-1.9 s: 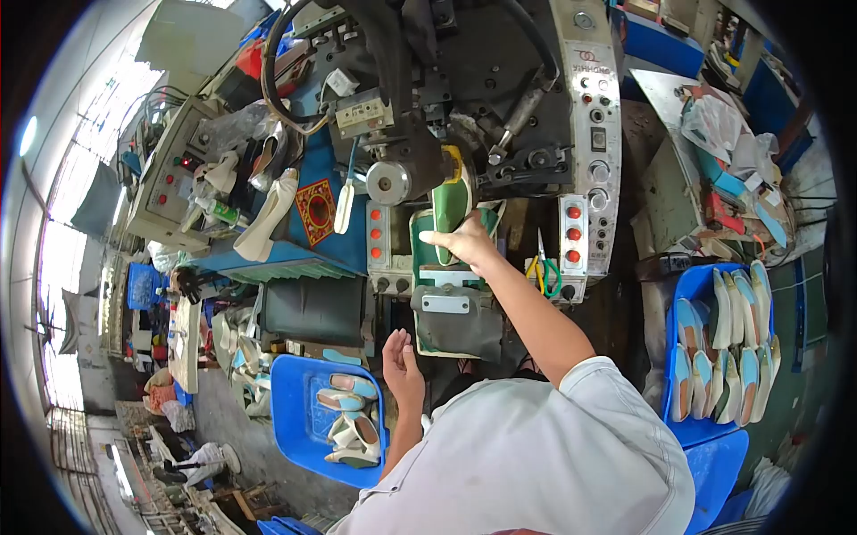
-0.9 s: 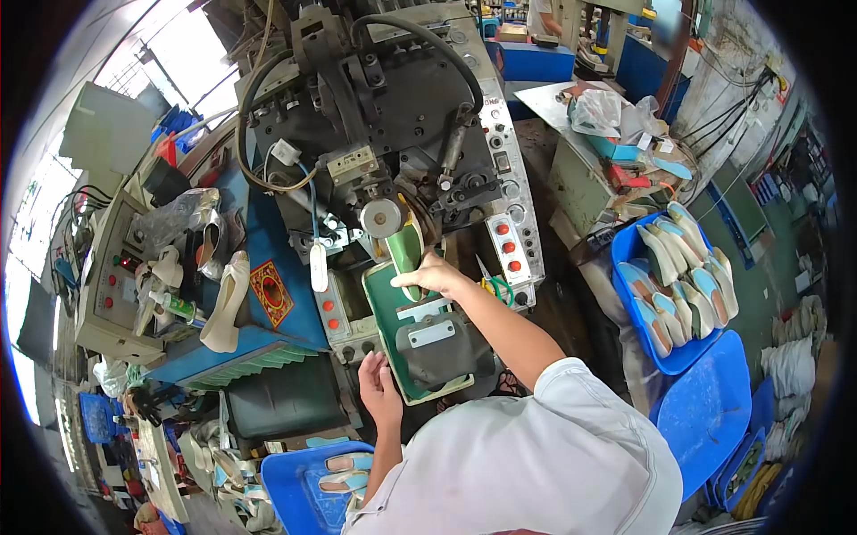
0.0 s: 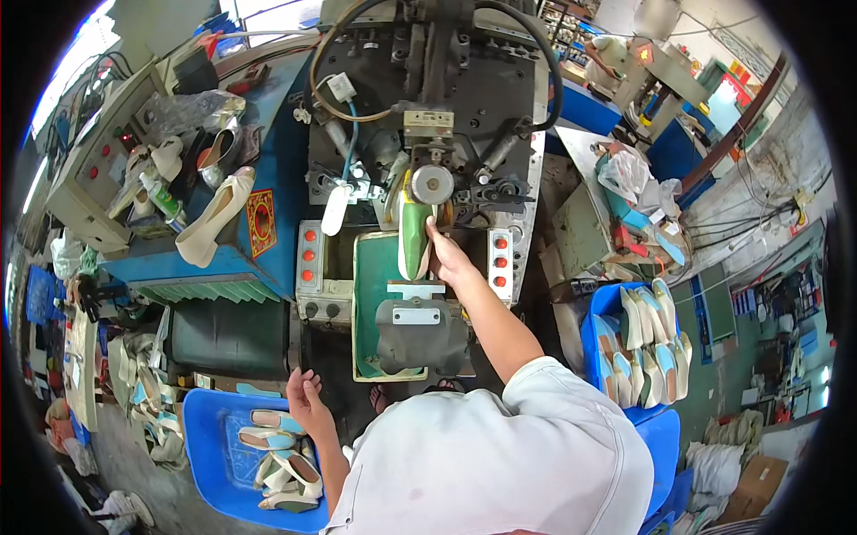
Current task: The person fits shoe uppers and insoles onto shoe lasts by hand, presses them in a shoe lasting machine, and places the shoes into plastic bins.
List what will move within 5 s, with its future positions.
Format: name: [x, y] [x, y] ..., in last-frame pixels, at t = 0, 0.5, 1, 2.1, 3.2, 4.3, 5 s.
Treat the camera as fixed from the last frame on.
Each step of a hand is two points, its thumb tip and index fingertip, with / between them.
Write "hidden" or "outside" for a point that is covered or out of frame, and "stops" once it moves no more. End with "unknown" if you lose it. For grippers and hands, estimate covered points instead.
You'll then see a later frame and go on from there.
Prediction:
cream shoe with gold toe on green last: [415, 234] [416, 235] [411, 306] [460, 338] [268, 456] hidden hidden
cream shoe with blue insole on green last: [667, 373] [667, 373] [667, 373] [667, 373] hidden [672, 372] [652, 338]
left hand: [305, 381]/[298, 368] [338, 339]/[340, 324] [404, 296]/[407, 268] [476, 337]/[461, 313] [281, 443]/[272, 436] [392, 341]/[395, 329] [475, 362]/[481, 349]
right hand: [430, 218]/[409, 227] [429, 219]/[415, 236] [429, 337]/[431, 322] [478, 325]/[437, 312] [314, 383]/[308, 385] [661, 374]/[669, 368] [659, 358]/[663, 357]

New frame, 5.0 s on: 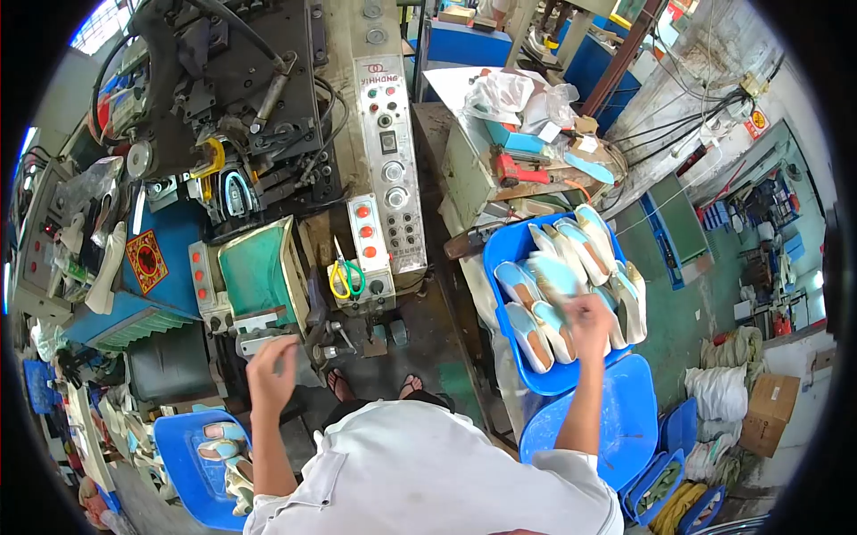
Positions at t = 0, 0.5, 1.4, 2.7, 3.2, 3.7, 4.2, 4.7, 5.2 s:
cream shoe with blue insole on green last: [558, 282] [86, 362] [133, 343] [167, 356] [183, 374] [174, 353] [157, 333] [175, 342] [171, 347]
left hand: [289, 351]/[291, 337] [243, 405]/[222, 362] [228, 382]/[202, 349] [220, 388]/[198, 384] [231, 396]/[215, 384] [222, 372]/[209, 343] [201, 360]/[192, 342] [215, 380]/[204, 361] [214, 387]/[204, 367]
right hand: [570, 307]/[574, 306] [249, 381]/[243, 327] [232, 372]/[216, 376] [244, 380]/[218, 356] [260, 392]/[225, 364] [232, 370]/[217, 339] [226, 351]/[222, 334] [232, 369]/[218, 332] [232, 358]/[223, 340]

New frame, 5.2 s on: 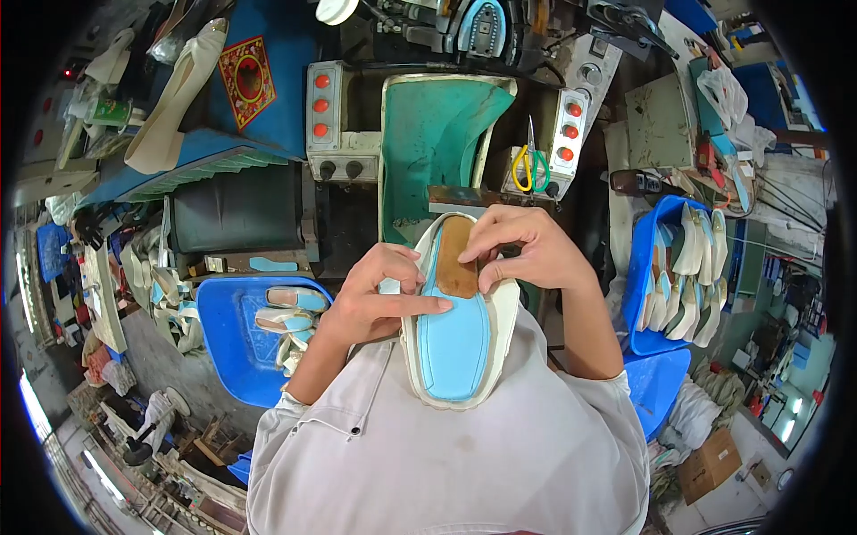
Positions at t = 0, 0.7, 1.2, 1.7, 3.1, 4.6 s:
cream shoe with blue insole on green last: [455, 310] [465, 314] [466, 313] [461, 313] [438, 318] [480, 71]
left hand: [428, 323]/[447, 308] [440, 316]/[456, 307] [443, 318]/[456, 300] [435, 311]/[449, 289] [403, 303]/[429, 290] [460, 39]/[460, 53]
right hand: [479, 287]/[468, 257] [494, 270]/[474, 265] [489, 286]/[479, 266] [479, 327]/[468, 287] [487, 331]/[458, 267] [523, 35]/[500, 54]

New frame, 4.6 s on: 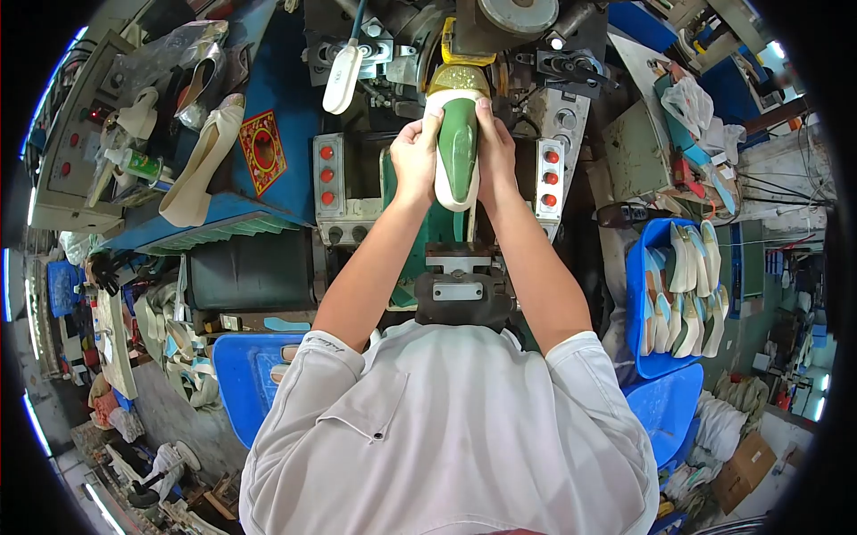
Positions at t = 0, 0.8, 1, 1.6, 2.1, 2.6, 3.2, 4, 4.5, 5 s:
cream shoe with blue insole on green last: [457, 138] [458, 138] [456, 137] [455, 132] [458, 127] [456, 125] [459, 117] [458, 126] [453, 142] [457, 153]
left hand: [437, 112]/[440, 123] [436, 114]/[445, 131] [435, 122]/[438, 135] [445, 109]/[450, 75] [441, 128]/[438, 99] [435, 153]/[430, 127] [438, 154]/[427, 126] [390, 261]/[389, 249] [404, 305]/[400, 294] [395, 321]/[390, 311]
right hand: [487, 101]/[472, 119] [486, 105]/[460, 126] [482, 114]/[466, 136] [449, 113]/[480, 74] [453, 122]/[485, 85] unknown

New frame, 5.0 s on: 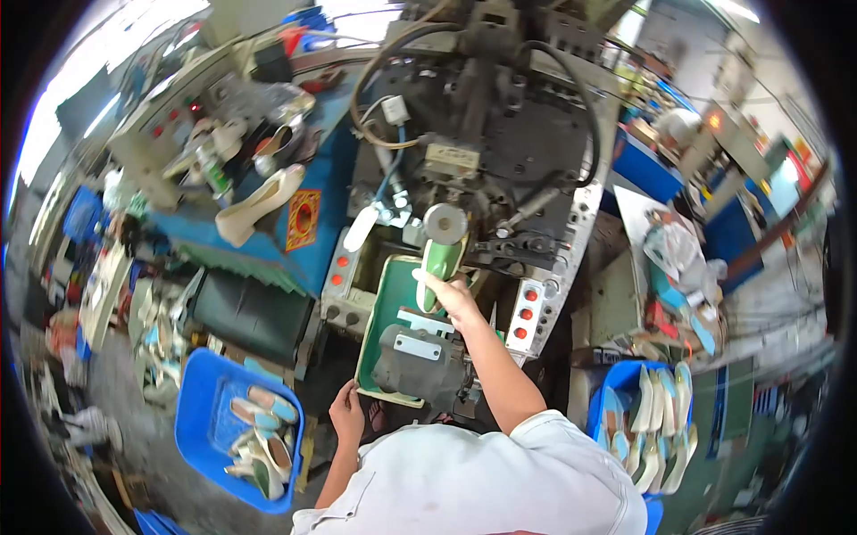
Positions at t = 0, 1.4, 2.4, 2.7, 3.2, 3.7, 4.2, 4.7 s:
cream shoe with blue insole on green last: [437, 267] [449, 258] [419, 313] [417, 341] [446, 377] [370, 401] [262, 427] hidden
left hand: [354, 390]/[353, 382] [294, 397]/[294, 389] [418, 307]/[403, 270] [416, 339]/[419, 312] [464, 385]/[453, 352] [394, 415]/[378, 384] [283, 421]/[281, 420] [288, 356]/[293, 353]
right hand: [418, 275]/[424, 276] [469, 253]/[444, 253] [437, 335]/[437, 329] [452, 346]/[456, 322] [476, 367]/[464, 342] [386, 402]/[362, 373] [323, 386]/[318, 368] [477, 440]/[482, 430]

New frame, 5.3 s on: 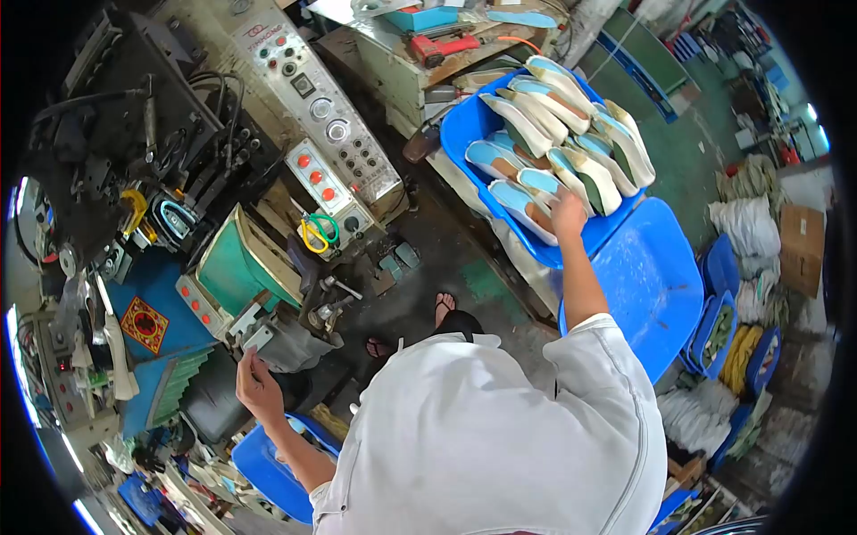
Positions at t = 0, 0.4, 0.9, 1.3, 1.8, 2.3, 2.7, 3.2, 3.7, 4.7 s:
cream shoe with blue insole on green last: [549, 193] [505, 159] [171, 406] [181, 400] [152, 385] [126, 385] [117, 397] [146, 397] [138, 404] [138, 398]
left hand: [251, 357]/[252, 347] [285, 344]/[281, 332] [235, 392]/[220, 377] [233, 392]/[218, 393] [225, 365]/[203, 371] [199, 354]/[182, 360] [176, 342]/[157, 325] [209, 346]/[182, 320] [181, 347]/[178, 330] [186, 349]/[171, 327]
right hand: [553, 203]/[558, 190] [525, 193]/[531, 189] [264, 350]/[249, 351] [256, 391]/[238, 384] [219, 366]/[214, 341] [197, 338]/[178, 340] [161, 332]/[148, 326] [202, 344]/[191, 352] [173, 332]/[159, 330] [180, 355]/[168, 360]

